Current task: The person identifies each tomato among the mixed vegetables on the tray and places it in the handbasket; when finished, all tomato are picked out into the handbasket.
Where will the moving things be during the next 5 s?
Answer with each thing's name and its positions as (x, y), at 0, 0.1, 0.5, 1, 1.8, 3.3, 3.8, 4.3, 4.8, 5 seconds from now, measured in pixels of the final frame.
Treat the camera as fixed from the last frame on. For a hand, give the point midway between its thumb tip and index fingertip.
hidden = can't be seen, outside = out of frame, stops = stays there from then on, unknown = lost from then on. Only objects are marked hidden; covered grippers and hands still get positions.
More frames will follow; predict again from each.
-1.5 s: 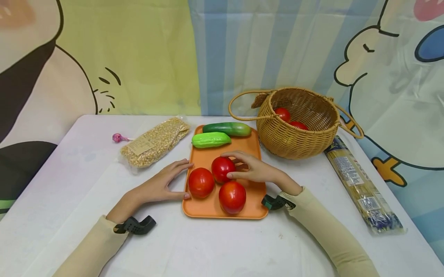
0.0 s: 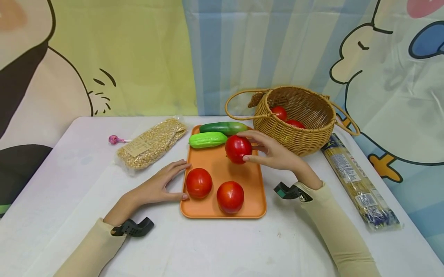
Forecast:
dark red tomato: (239, 149) (240, 147) (252, 137) (267, 126) (293, 108) (297, 117) (297, 116) hidden hidden hidden
right hand: (239, 148) (241, 146) (254, 137) (270, 126) (299, 107) (295, 115) stops

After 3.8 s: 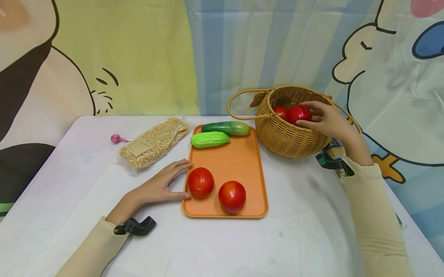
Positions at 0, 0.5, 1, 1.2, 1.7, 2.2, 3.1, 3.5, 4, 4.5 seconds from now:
right hand: (298, 114) (300, 113) (299, 110) (297, 113) (296, 116) (283, 126) (246, 162) (237, 175) (231, 193) (228, 197)

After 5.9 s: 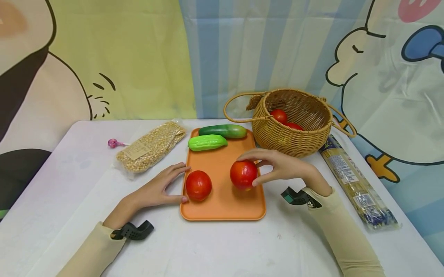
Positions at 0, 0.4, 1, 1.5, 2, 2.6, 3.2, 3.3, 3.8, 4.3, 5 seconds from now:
red tomato: (244, 175) (254, 164) (271, 149) (287, 129) (295, 117) (297, 115) (292, 110) (290, 113) (287, 119) (283, 118) (283, 118)
right hand: (245, 174) (256, 164) (276, 149) (292, 131) (301, 116) (300, 113) (292, 107) (290, 109) (287, 117) (287, 117) (291, 114)

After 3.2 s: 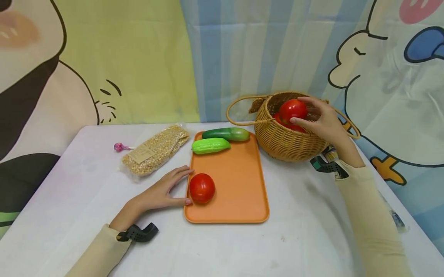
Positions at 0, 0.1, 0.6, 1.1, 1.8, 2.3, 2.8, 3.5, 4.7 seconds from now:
red tomato: (293, 113) (291, 116) (288, 122) stops
right hand: (294, 110) (292, 112) (289, 120) (289, 120) (293, 117) (288, 118) (287, 119) (266, 127) (211, 182)

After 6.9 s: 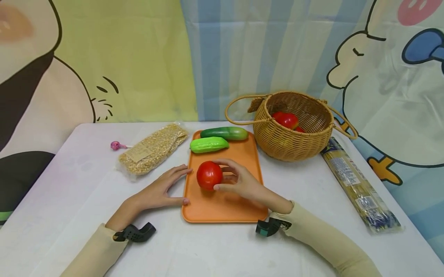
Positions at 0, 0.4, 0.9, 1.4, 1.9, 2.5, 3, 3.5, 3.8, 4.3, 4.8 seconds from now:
red tomato: (210, 175) (214, 169) (223, 155) (233, 145) (248, 133) (276, 119) (289, 115) (302, 118) (302, 121) (304, 122) hidden
right hand: (211, 174) (216, 167) (226, 155) (238, 144) (253, 133) (281, 116) (295, 112) (304, 116) stops

